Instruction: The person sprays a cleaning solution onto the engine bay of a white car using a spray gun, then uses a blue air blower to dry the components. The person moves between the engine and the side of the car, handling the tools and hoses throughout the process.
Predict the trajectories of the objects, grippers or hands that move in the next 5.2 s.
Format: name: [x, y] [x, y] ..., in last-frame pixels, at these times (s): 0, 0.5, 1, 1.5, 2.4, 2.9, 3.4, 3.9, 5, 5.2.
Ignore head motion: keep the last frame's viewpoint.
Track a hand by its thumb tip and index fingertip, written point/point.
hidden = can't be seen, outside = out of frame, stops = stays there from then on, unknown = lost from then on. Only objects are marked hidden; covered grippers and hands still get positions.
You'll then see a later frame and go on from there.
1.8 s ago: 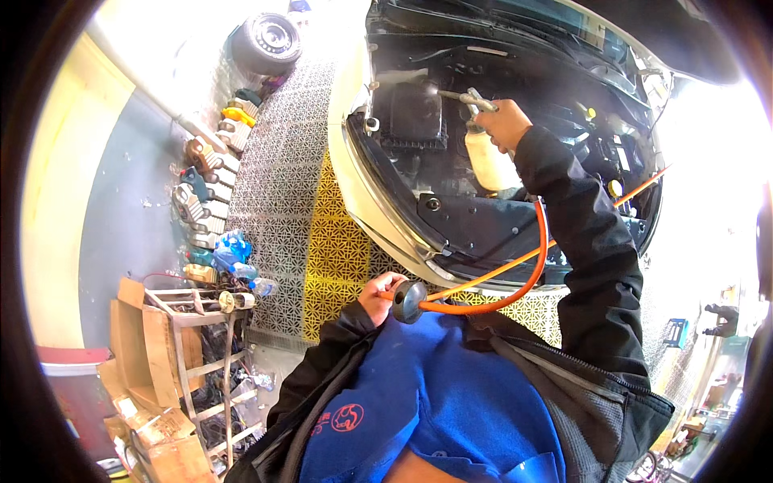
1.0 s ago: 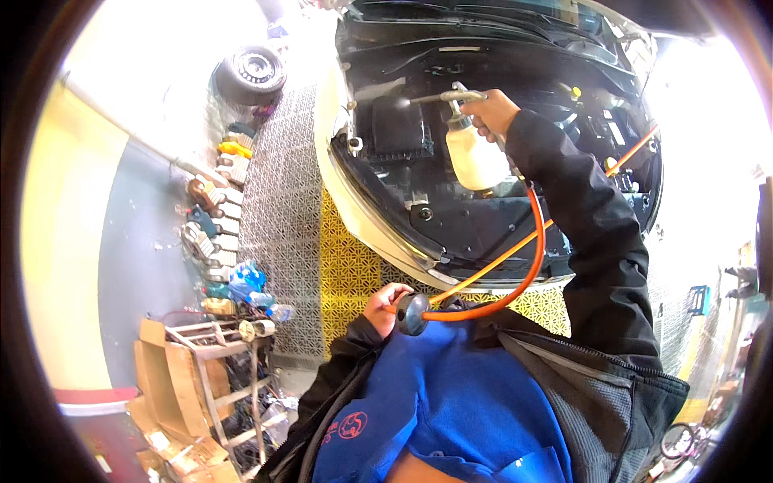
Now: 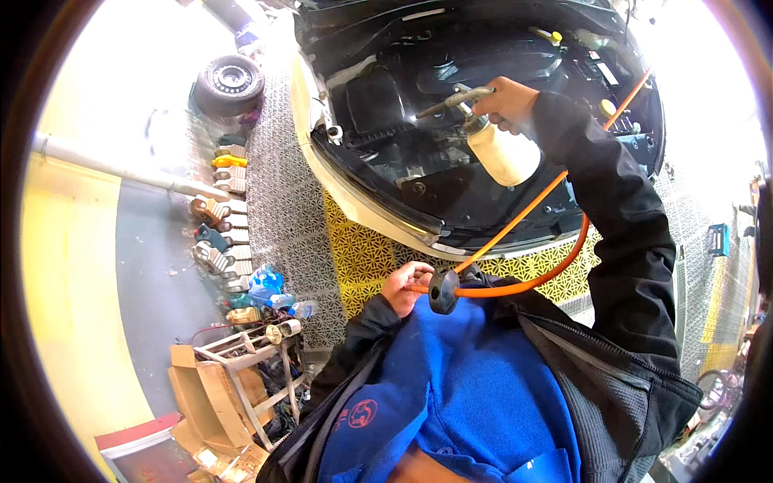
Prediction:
spray gun with white bottle: [493, 142] [465, 106] [487, 159] [438, 74] [374, 131] [457, 174] [398, 186] [424, 174] [404, 126] [398, 122]
orange air hose with black stopper: [512, 289] [481, 266] [517, 292] [497, 242] [474, 275] [499, 336] [489, 344] [504, 330] [497, 264] [490, 261]
left hand: [430, 287]/[431, 271] [416, 289]/[418, 274] [432, 287]/[432, 275] [413, 279]/[415, 273] [399, 292]/[403, 290] [411, 300]/[416, 296] [410, 293]/[418, 288] [427, 283]/[433, 281] [424, 272]/[430, 270] [417, 270]/[424, 269]
right hand: [475, 108]/[483, 115] [449, 74]/[453, 77] [471, 130]/[477, 134] [410, 35]/[420, 40] [334, 112]/[349, 112] [428, 138]/[443, 141] [396, 163]/[396, 161] [415, 154]/[417, 153] [395, 106]/[393, 102] [389, 101]/[387, 96]

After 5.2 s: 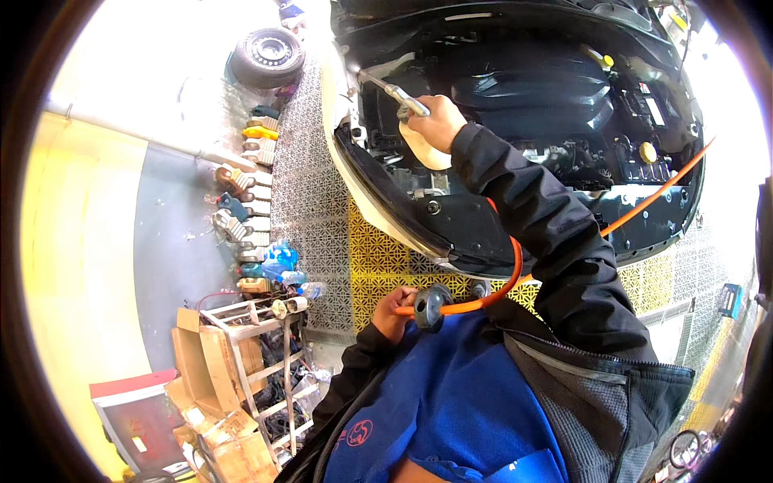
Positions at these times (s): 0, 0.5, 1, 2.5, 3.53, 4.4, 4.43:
spray gun with white bottle: [417, 142] [423, 158] [423, 112] [600, 229] [598, 148] [624, 164] [622, 164]
orange air hose with black stopper: [487, 301] [483, 311] [470, 310] [527, 373] [575, 340] stops
left hand: [413, 297]/[421, 296] [406, 303]/[418, 299] [386, 303]/[408, 298] [461, 313]/[470, 305] [515, 267]/[515, 268] [509, 266]/[507, 268] [510, 266]/[508, 268]
right hand: [409, 119]/[409, 111] [406, 135]/[410, 132] [417, 127]/[424, 121] [614, 192]/[618, 198] [606, 122]/[605, 126] [633, 138]/[635, 143] [633, 137]/[634, 142]

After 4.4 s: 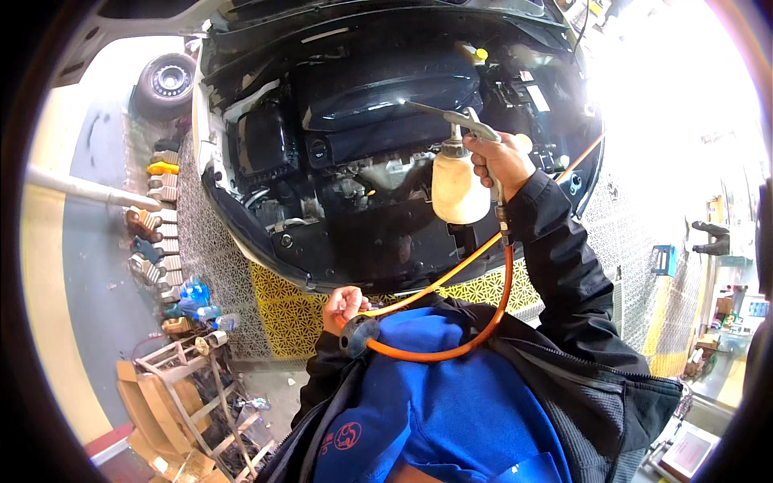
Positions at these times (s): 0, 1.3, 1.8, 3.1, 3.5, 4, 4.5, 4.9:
spray gun with white bottle: [457, 174] [431, 127] [435, 127] [499, 200] [497, 210] [468, 194] [398, 206] [351, 208]
orange air hose with black stopper: [447, 354] [458, 306] [425, 296] [507, 352] [535, 351] [501, 338] [461, 346] [448, 328]
left hand: [355, 291]/[357, 293] [365, 307]/[365, 305] [353, 314]/[357, 313] [398, 323]/[395, 314] [432, 315]/[425, 302] [398, 306]/[396, 296] [368, 305]/[368, 296] [363, 304]/[362, 294]
right hand: [470, 140]/[472, 145] [436, 94]/[438, 99] [440, 85]/[442, 89] [484, 172]/[492, 173] [498, 184]/[501, 181] [466, 169]/[466, 166] [390, 193]/[394, 189] [342, 200]/[347, 193]

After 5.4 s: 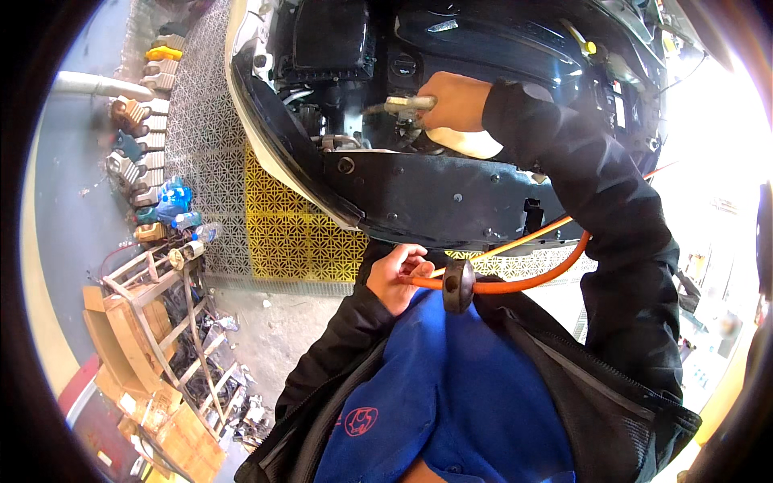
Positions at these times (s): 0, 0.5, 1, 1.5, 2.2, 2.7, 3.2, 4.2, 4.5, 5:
spray gun with white bottle: [447, 136] [506, 145] [512, 150] [482, 133] [510, 156] [476, 126] [456, 64] [500, 180] [494, 159] [470, 107]
orange air hose with black stopper: [523, 285] [559, 280] [563, 277] [552, 273] [559, 284] [549, 297] [535, 287] [522, 357] [513, 362] [519, 335]
left hand: [429, 267]/[424, 255] [468, 266]/[458, 247] [482, 268]/[468, 249] [476, 265]/[461, 246] [482, 273]/[463, 251] [481, 280]/[458, 256] [459, 283]/[446, 264] [457, 288]/[452, 269] [444, 282]/[441, 264] [430, 261]/[429, 248]
right hand: [429, 122]/[428, 117] [513, 135]/[498, 124] [532, 144]/[509, 125] [491, 125]/[475, 115] [513, 147]/[501, 133] [468, 166]/[460, 150] [451, 59]/[441, 40] [518, 206]/[521, 186] [509, 172]/[512, 156] [475, 79]/[480, 80]

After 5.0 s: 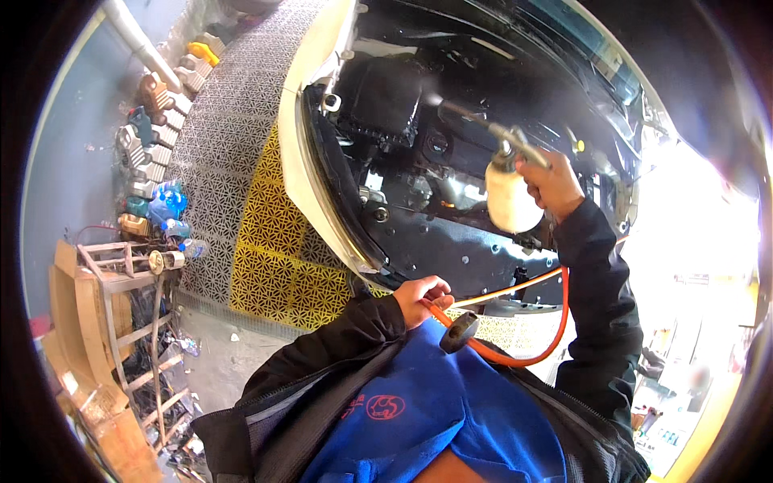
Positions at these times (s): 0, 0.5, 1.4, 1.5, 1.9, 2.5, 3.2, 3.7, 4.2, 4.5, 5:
spray gun with white bottle: [508, 184] [472, 135] [623, 285] [625, 285] [634, 289] [639, 308] [663, 294] [674, 242] [645, 233] [637, 235] [648, 221]
orange air hose with black stopper: [521, 362] [516, 340] [586, 380] [592, 377] [615, 354] [633, 347] [655, 329] [663, 293] [647, 287] [643, 286] [641, 289]
left hand: [451, 300]/[447, 292] [440, 299]/[441, 292] [527, 342]/[529, 337] [537, 343]/[537, 337] [565, 343]/[564, 334] [590, 363]/[579, 356] [623, 331]/[616, 326] [637, 301]/[628, 296] [625, 297]/[615, 295] stops
right hand: [517, 165]/[518, 166] [481, 118]/[479, 119] [628, 271]/[627, 273] [632, 274]/[630, 275] [638, 288]/[635, 281] [647, 300]/[645, 297] [665, 288]/[664, 287] [675, 239]/[673, 235] [647, 230]/[642, 223] [638, 232]/[633, 226] [649, 219]/[645, 211]

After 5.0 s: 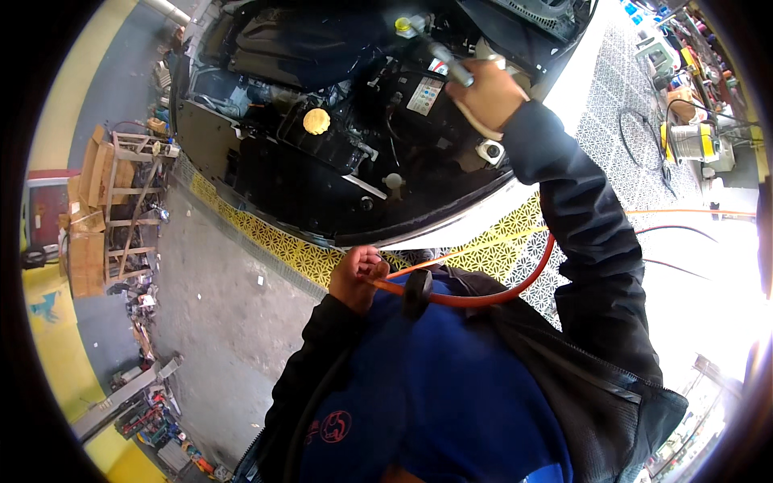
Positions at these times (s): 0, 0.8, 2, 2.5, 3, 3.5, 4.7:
spray gun with white bottle: [469, 103] [533, 147] [347, 58] [257, 104] [411, 105] [558, 237] [306, 215]
orange air hose with black stopper: [488, 299] [515, 334] [436, 258] [385, 243] [497, 272] [548, 367] [239, 296]
left hand: [388, 267]/[377, 254] [400, 256]/[391, 244] [337, 275]/[333, 272] [309, 290]/[312, 287] [374, 284]/[368, 276] [429, 323]/[423, 302] [181, 247]/[185, 248]
right hand: [450, 88]/[457, 80] [528, 108]/[536, 123] [335, 29]/[343, 34] [228, 82]/[243, 84] [380, 79]/[397, 77] [544, 223]/[553, 219] [316, 206]/[319, 210]

